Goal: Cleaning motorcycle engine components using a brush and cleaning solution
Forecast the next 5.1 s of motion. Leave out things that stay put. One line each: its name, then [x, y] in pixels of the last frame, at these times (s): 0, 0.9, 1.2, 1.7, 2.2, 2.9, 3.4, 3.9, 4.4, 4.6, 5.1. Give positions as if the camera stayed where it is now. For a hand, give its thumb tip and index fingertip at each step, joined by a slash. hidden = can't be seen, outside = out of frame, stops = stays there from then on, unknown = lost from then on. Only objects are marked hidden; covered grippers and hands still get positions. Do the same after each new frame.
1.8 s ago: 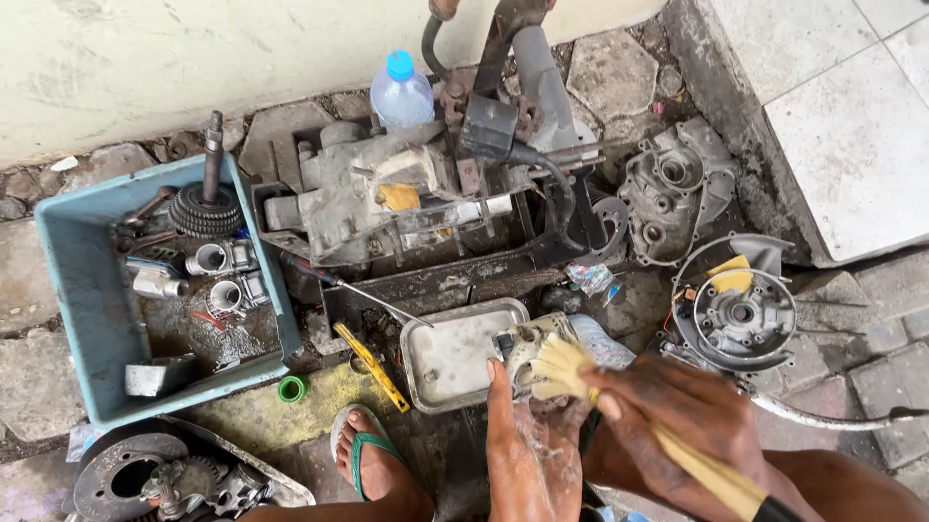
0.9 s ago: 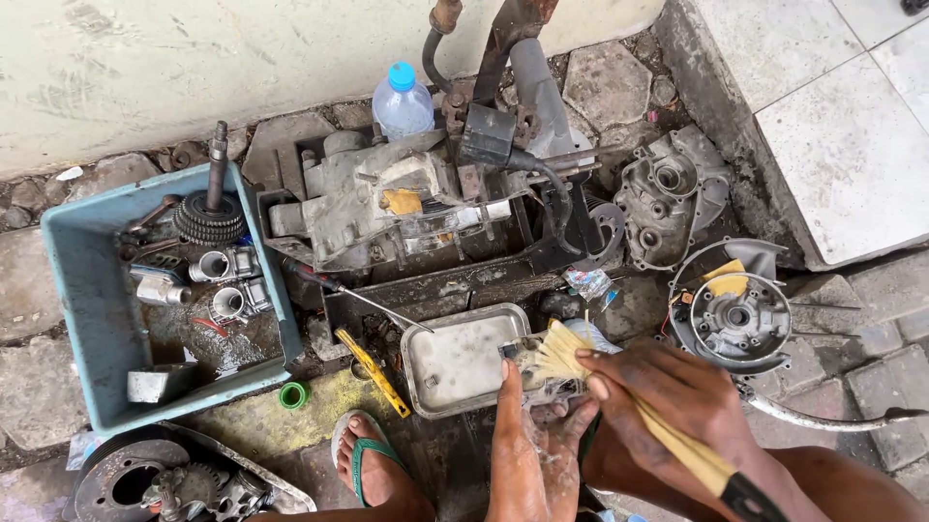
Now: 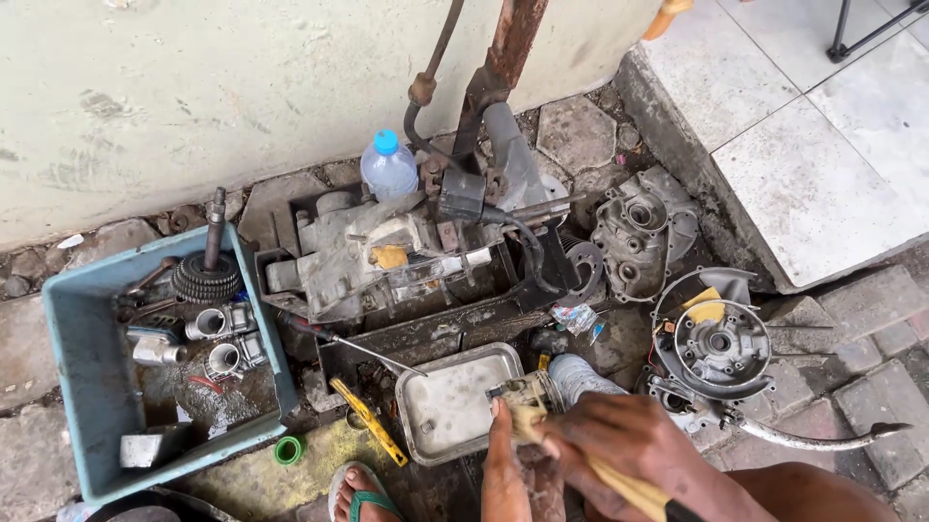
wooden paintbrush with black tip: [610, 473] [629, 460] [615, 481] [614, 505] [681, 483] [694, 446] [709, 473] [714, 449] [711, 502] [719, 493] [703, 448]
metal carburetor body with round cap: [525, 402] [513, 398] [511, 397] [511, 393] [508, 389] [515, 395] [533, 397] [537, 426] [540, 438] [535, 436] [529, 437]
left hand: [499, 407]/[553, 419] [491, 402]/[533, 403] [492, 401]/[540, 417] [481, 391]/[508, 391] [469, 393]/[489, 380] [488, 393]/[508, 387] [482, 380]/[557, 409] [492, 393]/[535, 396] [493, 413]/[522, 396] [505, 420]/[546, 426] [484, 404]/[546, 427]
right hand: [552, 445]/[539, 440] [558, 432]/[543, 429] [552, 442]/[545, 446] [542, 474]/[531, 471] [596, 460]/[573, 439] [613, 426]/[583, 401] [620, 465]/[591, 457] [636, 428]/[601, 423] [633, 508]/[596, 499] [638, 486]/[602, 481] [624, 434]/[586, 432]

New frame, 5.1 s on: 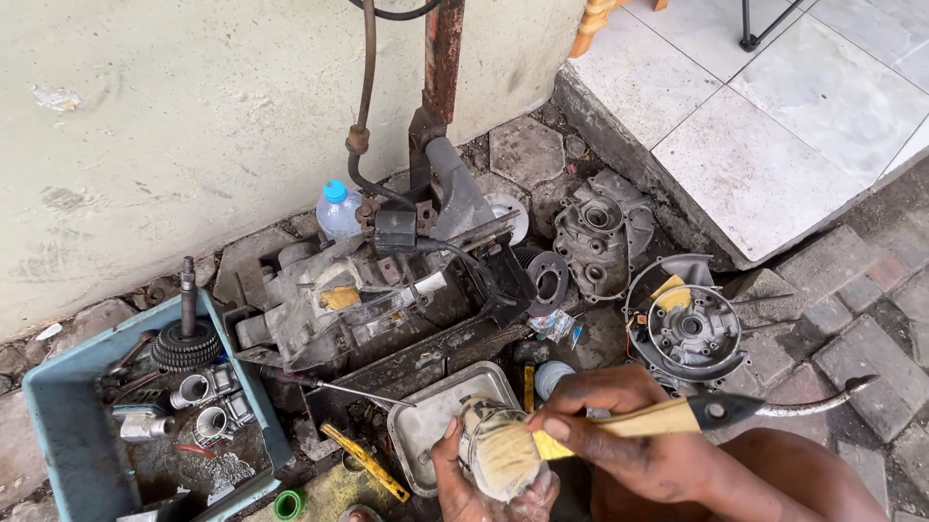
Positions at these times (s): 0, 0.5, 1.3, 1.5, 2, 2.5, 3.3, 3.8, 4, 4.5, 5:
wooden paintbrush with black tip: [624, 428] [587, 431] [637, 453] [654, 482] [627, 475] [736, 399] [643, 468] [615, 486] [621, 469] [600, 494] [596, 493]
metal carburetor body with round cap: [498, 447] [485, 437] [482, 443] [483, 443] [476, 425] [513, 473] [513, 443] [519, 445] [517, 445] [499, 440] [481, 441]
left hand: [452, 421]/[512, 434] [444, 417]/[503, 413] [459, 454]/[481, 421] [444, 458]/[459, 399] [431, 409]/[496, 375] [564, 510]/[525, 419] [527, 491]/[504, 391] [520, 486]/[513, 397] [537, 458]/[511, 394] [487, 440]/[481, 389] [464, 431]/[461, 388]
right hand: [550, 426]/[526, 431] [525, 440]/[514, 452] [563, 458]/[544, 468] [571, 485]/[548, 486] [556, 471]/[534, 468] [651, 383]/[626, 381] [580, 495]/[574, 455] [576, 502]/[536, 478] [578, 484]/[547, 454] [565, 502]/[541, 493] [567, 494]/[546, 480]

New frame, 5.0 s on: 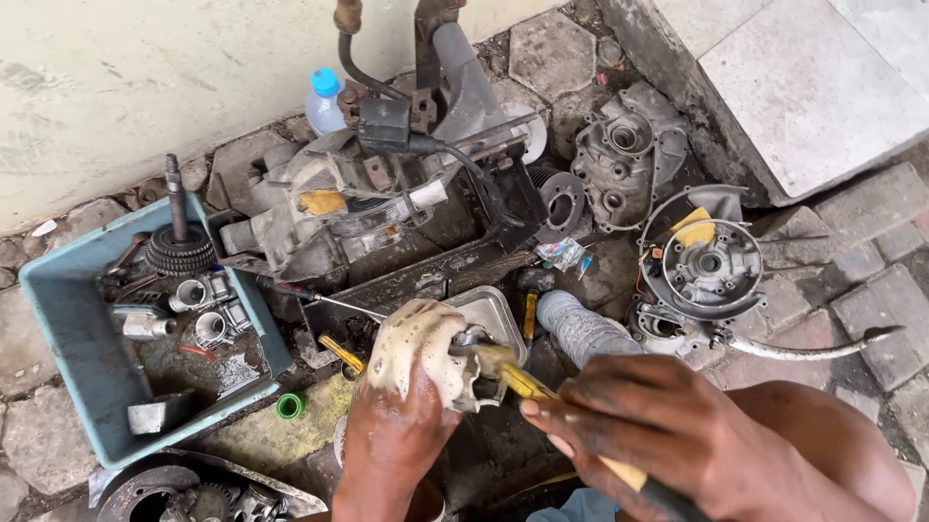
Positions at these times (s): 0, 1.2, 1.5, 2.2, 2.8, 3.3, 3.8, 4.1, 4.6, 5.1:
wooden paintbrush with black tip: [592, 438] [587, 460] [606, 421] [621, 392] [636, 400] [669, 325] [683, 319] [681, 340] [675, 347] [681, 370]
metal carburetor body with round cap: [473, 371] [475, 386] [469, 371] [448, 390] [463, 398] [464, 352] [473, 336] [478, 333] [481, 332] [493, 346]
left hand: [457, 360]/[455, 316] [463, 353]/[466, 322] [460, 349]/[444, 318] [475, 407]/[420, 321] [486, 382]/[442, 344] [516, 366]/[413, 320] [475, 348]/[431, 310] [475, 361]/[433, 309] [474, 369]/[444, 315] [462, 386]/[457, 322]
right hand: [560, 436]/[538, 420] [545, 471]/[517, 444] [557, 421]/[532, 394] [577, 402]/[552, 380] [581, 431]/[554, 404] [686, 322]/[638, 304] [728, 322]/[682, 297] [718, 347]/[666, 314] [654, 338]/[625, 317] [669, 364]/[645, 331]

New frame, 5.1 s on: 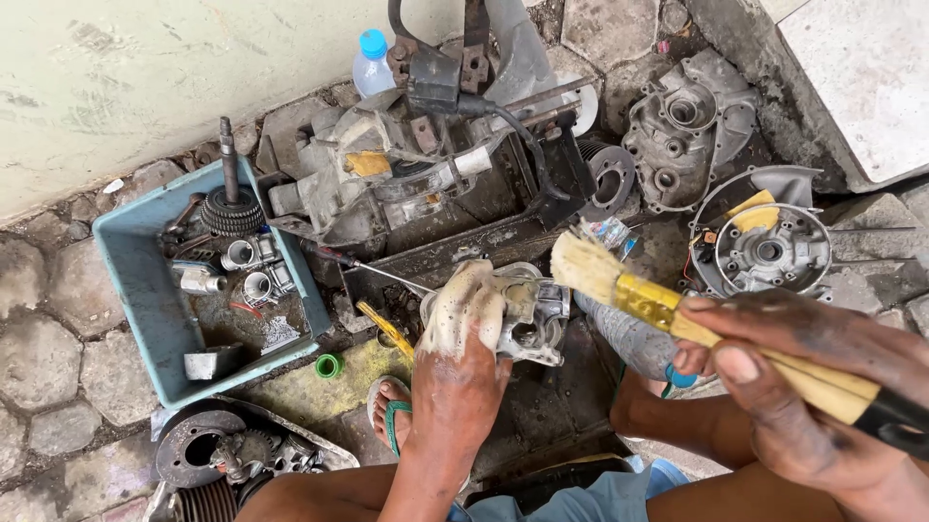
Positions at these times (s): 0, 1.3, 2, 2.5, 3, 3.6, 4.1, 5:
wooden paintbrush with black tip: [740, 351] [712, 381] [717, 355] [735, 358] [706, 375] [715, 339] [689, 359] [681, 324]
metal carburetor body with round cap: [530, 316] [505, 319] [509, 318] [511, 318] [524, 354] [504, 347] [512, 384] [469, 342]
left hand: [496, 354]/[495, 288] [540, 334]/[496, 264] [525, 356]/[513, 274] [524, 359]/[503, 281] [495, 309]/[513, 286] [458, 276]/[554, 295] [465, 290]/[562, 341] [415, 270]/[484, 300]
right hand: [727, 343]/[702, 307] [660, 384]/[639, 340] [691, 346]/[662, 313] [678, 347]/[650, 322] [667, 380]/[633, 340] [731, 341]/[681, 300] [684, 353]/[641, 345] [666, 314]/[622, 304]

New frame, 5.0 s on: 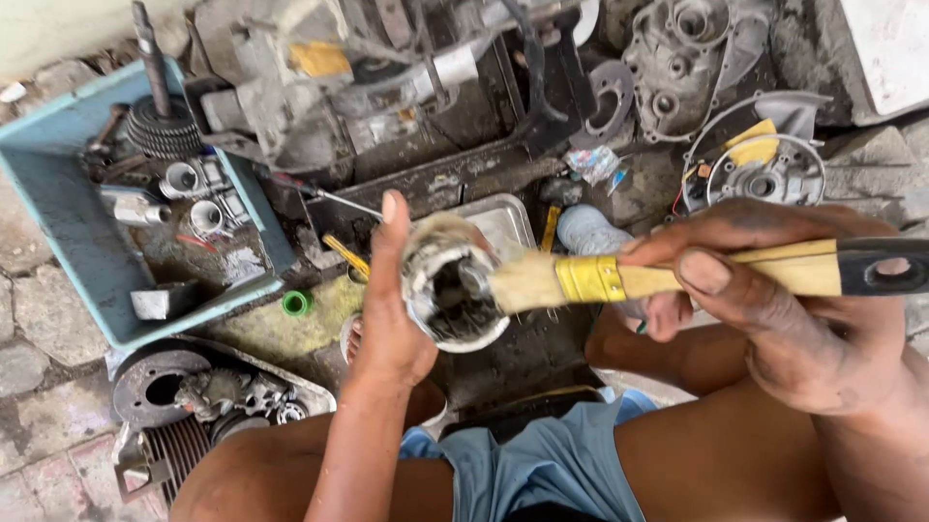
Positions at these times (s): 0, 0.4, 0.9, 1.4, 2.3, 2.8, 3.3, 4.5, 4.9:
wooden paintbrush with black tip: [711, 276] [676, 307] [618, 294] [615, 284] [523, 291] [361, 295] [224, 265] [236, 284] [378, 251]
metal carburetor body with round cap: [454, 290] [471, 245] [458, 249] [468, 232] [369, 254] [254, 289] [223, 270] [250, 253] [250, 253]
rectangular metal float bowl: [163, 302] [163, 302] [163, 302] [163, 302] [163, 302] [163, 302] [163, 302] [192, 298] [196, 249]
left hand: [390, 205]/[471, 242] [433, 208]/[439, 214] [468, 238]/[408, 223] [451, 225]/[433, 221] [379, 239]/[367, 238] [282, 272]/[251, 292] [254, 258]/[209, 268] [206, 274]/[165, 298] [183, 258]/[177, 278]
right hand: [697, 264]/[639, 250] [601, 308]/[599, 269] [574, 296]/[572, 259] [585, 297]/[573, 254] [507, 313]/[492, 270] [369, 316]/[334, 285] [233, 282]/[204, 265] [233, 295]/[206, 278] [377, 262]/[377, 236]

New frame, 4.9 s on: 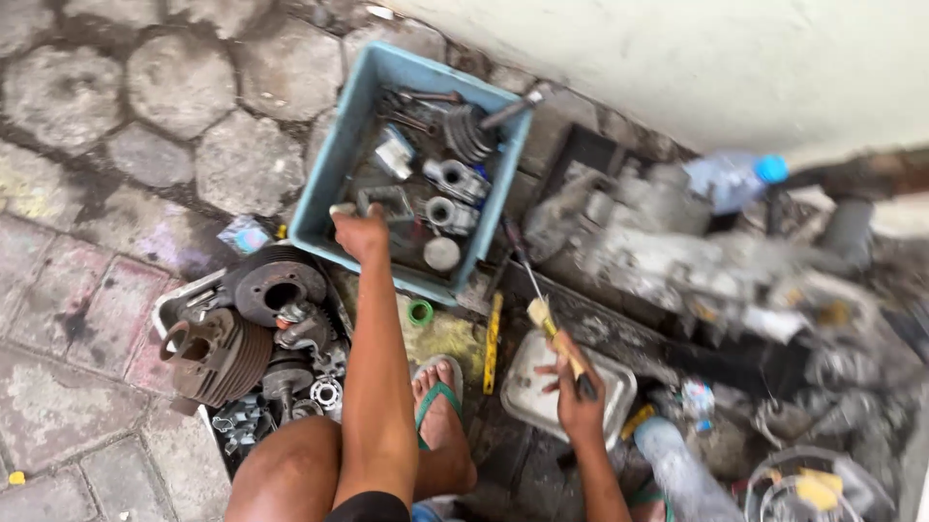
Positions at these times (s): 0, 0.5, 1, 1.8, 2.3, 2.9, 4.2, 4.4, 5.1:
wooden paintbrush with black tip: [562, 348] [604, 381] [696, 421] outside outside outside outside outside outside
rectangular metal float bowl: [385, 204] [545, 350] [571, 355] [788, 420] [834, 451] [759, 442] [768, 451] [765, 449] [718, 441]
left hand: [376, 205]/[354, 212] [545, 347]/[523, 341] [577, 345]/[565, 332] [811, 382]/[745, 334] [865, 387]/[836, 401] [786, 399]/[719, 361] [823, 472]/[770, 432] [818, 453]/[772, 432] [744, 416]/[715, 391]
right hand: [562, 358]/[563, 334] [604, 375]/[600, 363] [696, 408]/[669, 413] outside outside/[865, 518] outside outside outside outside

